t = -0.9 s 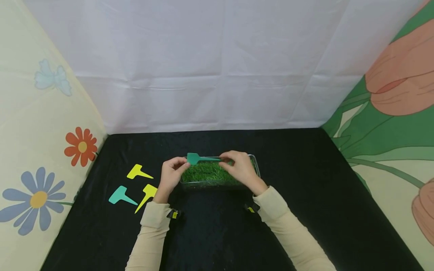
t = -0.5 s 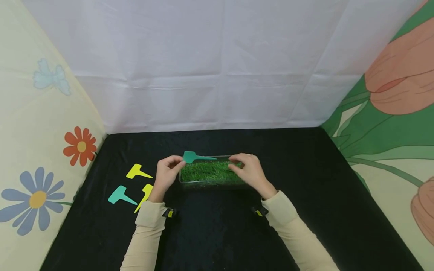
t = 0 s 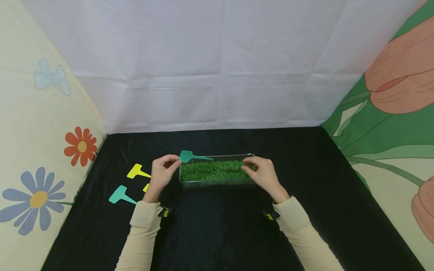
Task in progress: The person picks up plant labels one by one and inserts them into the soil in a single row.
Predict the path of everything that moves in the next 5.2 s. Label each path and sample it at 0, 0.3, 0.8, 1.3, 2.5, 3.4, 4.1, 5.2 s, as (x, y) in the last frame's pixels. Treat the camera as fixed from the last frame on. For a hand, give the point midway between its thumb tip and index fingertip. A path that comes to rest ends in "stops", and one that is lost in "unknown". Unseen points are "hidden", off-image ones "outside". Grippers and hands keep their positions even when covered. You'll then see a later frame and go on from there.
teal T-shaped plant label: (191, 157) (189, 156) (187, 156) (186, 155) (186, 157) (191, 163) (193, 166) (192, 167)
right hand: (251, 165) (261, 166) (268, 169) (268, 172) (271, 174) (272, 176) (271, 176) (270, 179)

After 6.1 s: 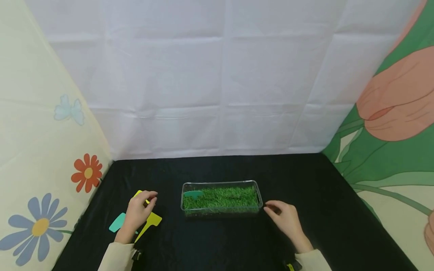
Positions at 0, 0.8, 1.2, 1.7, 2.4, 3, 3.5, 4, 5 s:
teal T-shaped plant label: (119, 222) (119, 222) (119, 222) (119, 222) (127, 220) (126, 220) (125, 221) (126, 219) (133, 217)
left hand: (165, 198) (148, 204) (139, 209) (133, 211) (131, 217) (128, 224) (128, 224) (127, 220) (132, 218)

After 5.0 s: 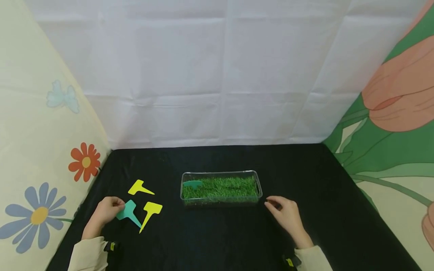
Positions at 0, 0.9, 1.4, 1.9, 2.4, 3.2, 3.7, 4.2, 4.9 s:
teal T-shaped plant label: (128, 212) (136, 198) (144, 189) (150, 182) (153, 177) (161, 172) (168, 169) (176, 169) (185, 167)
left hand: (132, 207) (137, 196) (143, 187) (148, 182) (152, 177) (160, 173) (168, 171) (176, 171) (185, 169)

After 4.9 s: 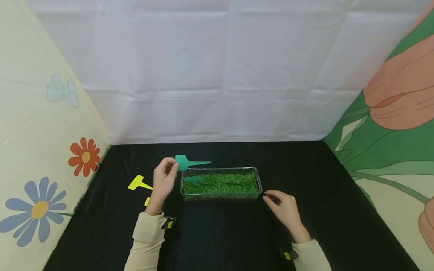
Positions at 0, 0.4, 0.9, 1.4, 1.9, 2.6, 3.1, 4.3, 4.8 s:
teal T-shaped plant label: (186, 163) (191, 162) (193, 164) (195, 165) (199, 165) (204, 167) stops
left hand: (186, 165) (190, 164) (192, 166) (194, 166) (199, 167) (203, 167) stops
right hand: (274, 196) (273, 193) (270, 180) (267, 172) (263, 168) (255, 164) (245, 166) (232, 169) (231, 170)

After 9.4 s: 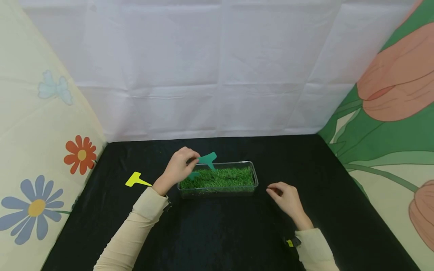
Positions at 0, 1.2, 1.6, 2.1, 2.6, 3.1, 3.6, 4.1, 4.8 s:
teal T-shaped plant label: (208, 160) (208, 171) stops
left hand: (208, 160) (210, 169) (211, 170) (211, 170) (207, 171) (211, 171) (212, 171) (214, 171) (215, 167)

